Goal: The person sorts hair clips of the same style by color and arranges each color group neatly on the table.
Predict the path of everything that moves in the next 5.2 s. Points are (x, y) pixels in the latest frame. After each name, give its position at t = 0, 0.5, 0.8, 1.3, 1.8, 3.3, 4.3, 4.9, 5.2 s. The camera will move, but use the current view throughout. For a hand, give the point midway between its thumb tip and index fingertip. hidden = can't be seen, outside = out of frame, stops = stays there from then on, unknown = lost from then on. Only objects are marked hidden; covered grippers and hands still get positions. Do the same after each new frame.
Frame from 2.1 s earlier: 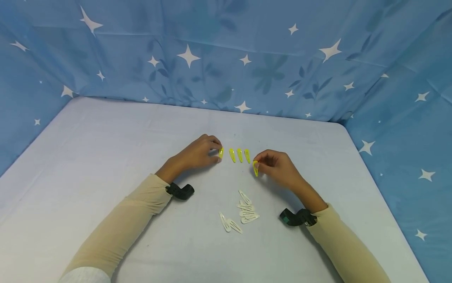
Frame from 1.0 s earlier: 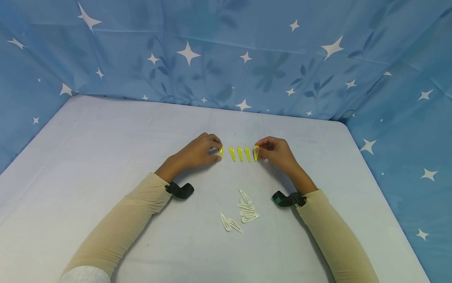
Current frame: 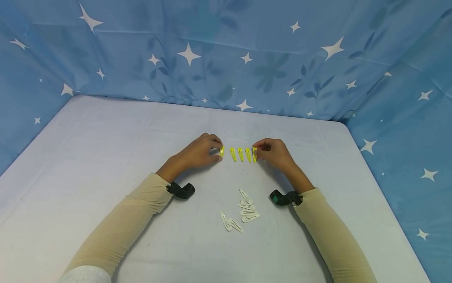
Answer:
white snap hair clip: (246, 197) (246, 197) (246, 197) (246, 197) (246, 197) (244, 193) (249, 187) (248, 183) (250, 179)
right hand: (258, 151) (258, 151) (258, 151) (260, 149) (256, 164) (251, 193) (252, 188) (251, 183) (250, 177)

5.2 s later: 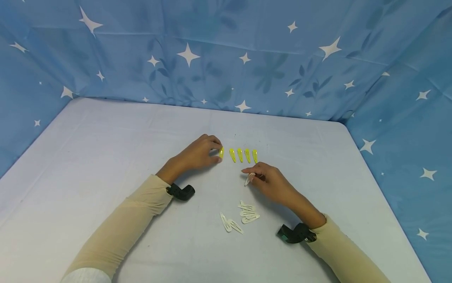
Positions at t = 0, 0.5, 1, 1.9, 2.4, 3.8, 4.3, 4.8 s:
white snap hair clip: (226, 222) (226, 222) (226, 222) (226, 222) (225, 223) hidden (222, 185) (220, 174)
left hand: (225, 154) (225, 154) (225, 154) (233, 212) (227, 225) (231, 219) (227, 184) (224, 169)

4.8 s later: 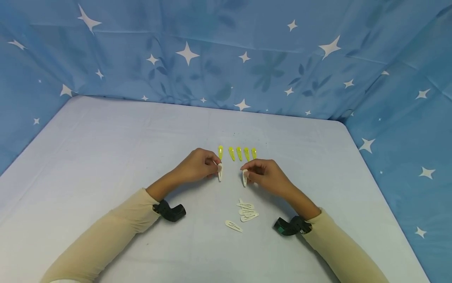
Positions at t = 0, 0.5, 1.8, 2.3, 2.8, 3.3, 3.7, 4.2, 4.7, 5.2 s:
white snap hair clip: (245, 178) (240, 174) (234, 172) stops
right hand: (246, 173) (242, 169) (237, 168) (237, 167) (238, 167) (242, 172) (247, 182) (251, 186) (253, 190) (249, 204)

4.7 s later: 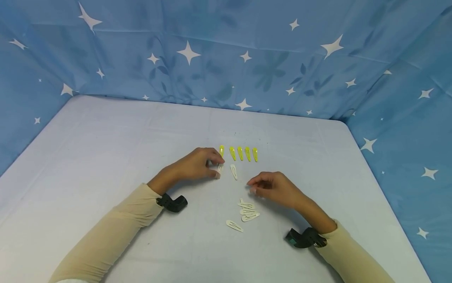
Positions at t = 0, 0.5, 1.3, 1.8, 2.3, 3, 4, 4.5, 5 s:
white snap hair clip: (247, 205) (247, 205) (246, 192) (248, 188) (249, 187) (247, 175) (243, 171) stops
right hand: (254, 190) (250, 204) (252, 196) (252, 190) (250, 187) (249, 169) stops

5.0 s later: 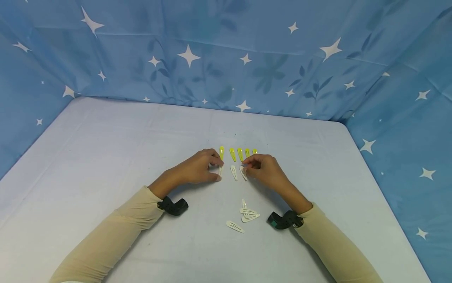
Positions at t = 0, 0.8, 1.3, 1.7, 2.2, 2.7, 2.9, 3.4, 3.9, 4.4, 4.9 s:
white snap hair clip: (248, 211) (248, 211) (248, 211) (248, 211) (248, 209) (247, 208) (247, 207) (247, 207) (246, 206) (248, 205) (249, 199)
right hand: (248, 168) (250, 173) (250, 189) (250, 204) (249, 212) (249, 212) (249, 211) (248, 210) (248, 209) (247, 206) (249, 198)

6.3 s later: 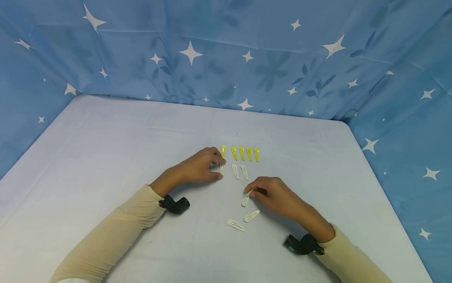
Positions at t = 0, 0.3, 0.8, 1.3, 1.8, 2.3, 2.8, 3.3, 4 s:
white snap hair clip: (249, 193) (253, 190) (254, 186) (257, 184) (260, 174) (258, 170) (255, 171) stops
right hand: (252, 196) (252, 196) (252, 189) (258, 181) (261, 167) stops

